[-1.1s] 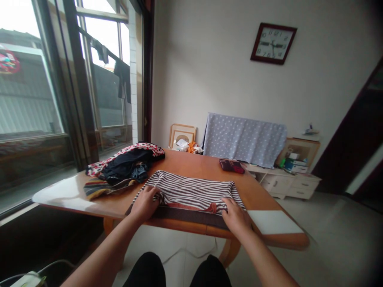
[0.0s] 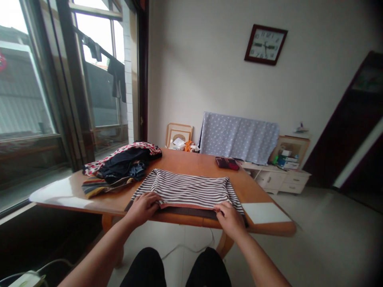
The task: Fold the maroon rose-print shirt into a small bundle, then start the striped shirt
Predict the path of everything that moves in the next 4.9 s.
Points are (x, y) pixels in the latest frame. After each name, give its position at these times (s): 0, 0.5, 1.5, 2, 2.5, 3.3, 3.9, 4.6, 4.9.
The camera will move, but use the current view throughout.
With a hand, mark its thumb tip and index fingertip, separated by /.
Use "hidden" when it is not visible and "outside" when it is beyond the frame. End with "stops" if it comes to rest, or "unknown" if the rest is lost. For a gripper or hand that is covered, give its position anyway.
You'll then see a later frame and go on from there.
left hand: (159, 203)/(163, 200) (163, 193)/(162, 196) (158, 176)/(159, 176) (159, 167)/(156, 171) unknown
right hand: (220, 212)/(214, 210) (231, 201)/(229, 202) (231, 181)/(229, 178) unknown

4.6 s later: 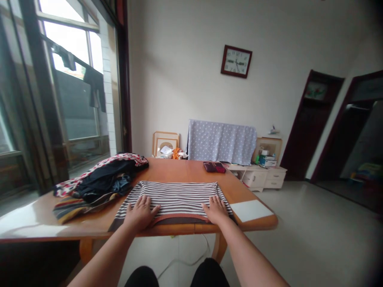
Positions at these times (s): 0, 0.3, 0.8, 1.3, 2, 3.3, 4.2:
right hand: (203, 204)/(211, 197) (203, 205)/(211, 197) (204, 206)/(211, 198) (205, 209)/(211, 201) (208, 210)/(213, 202) (207, 210)/(213, 202) (214, 206)/(217, 199)

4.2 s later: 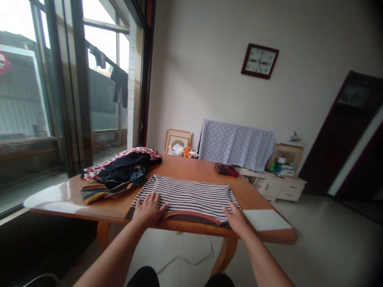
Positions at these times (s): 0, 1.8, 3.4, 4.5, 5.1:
dark brown and white striped shirt: (190, 201) (185, 200) (163, 198) (195, 197) (193, 197)
left hand: (168, 206)/(160, 195) (223, 209)/(223, 205) (142, 196)/(140, 195) (172, 198)/(171, 195) (180, 193)/(179, 194)
right hand: (227, 208)/(230, 202) (222, 186)/(223, 186) unknown

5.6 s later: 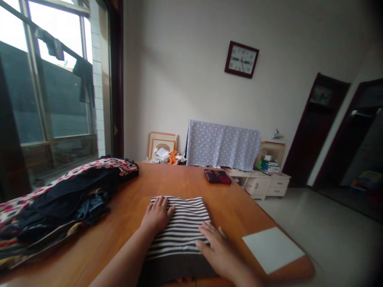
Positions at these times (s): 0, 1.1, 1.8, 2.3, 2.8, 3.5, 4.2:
left hand: (174, 207)/(168, 199) (176, 208)/(170, 198) (175, 208)/(169, 198) (148, 209)/(147, 207) (149, 231)/(143, 235) (149, 239)/(153, 233) (145, 234)/(148, 233)
right hand: (199, 238)/(199, 226) (201, 194)/(204, 198) (190, 215)/(198, 204) (192, 215)/(198, 205) (185, 237)/(190, 221) (162, 213)/(162, 221) (163, 215)/(162, 216)

